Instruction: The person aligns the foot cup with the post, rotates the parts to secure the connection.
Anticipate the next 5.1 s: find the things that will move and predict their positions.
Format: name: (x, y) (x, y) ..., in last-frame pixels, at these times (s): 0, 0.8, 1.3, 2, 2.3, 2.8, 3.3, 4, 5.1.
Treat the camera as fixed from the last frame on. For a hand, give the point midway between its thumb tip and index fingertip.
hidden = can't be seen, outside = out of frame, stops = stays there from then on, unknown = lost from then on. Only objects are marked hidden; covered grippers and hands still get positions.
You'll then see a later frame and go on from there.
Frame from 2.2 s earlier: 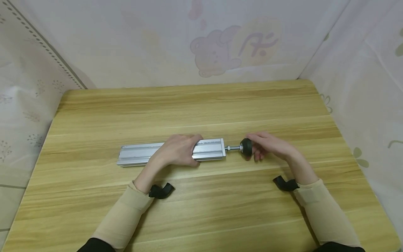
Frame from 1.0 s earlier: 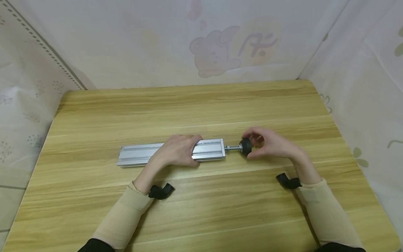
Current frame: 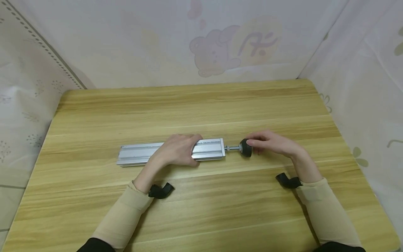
right hand: (242, 143) (241, 150) (240, 148) (239, 144) (241, 144) (240, 152) (240, 148) stops

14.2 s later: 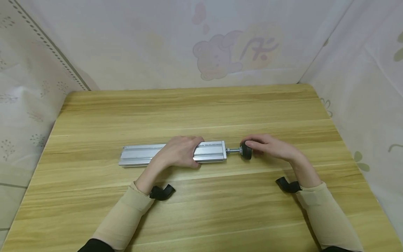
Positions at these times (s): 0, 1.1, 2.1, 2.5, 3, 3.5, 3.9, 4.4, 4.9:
right hand: (240, 145) (239, 155) (239, 146) (240, 145) (240, 151) (239, 153) (240, 149) (239, 144) (240, 145)

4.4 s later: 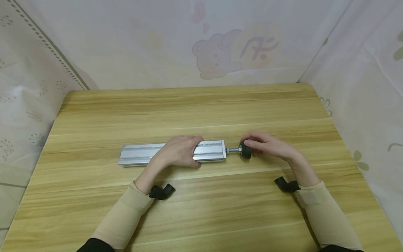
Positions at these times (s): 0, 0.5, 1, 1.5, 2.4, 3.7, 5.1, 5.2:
right hand: (239, 144) (239, 144) (241, 153) (239, 153) (241, 145) (239, 154) stops

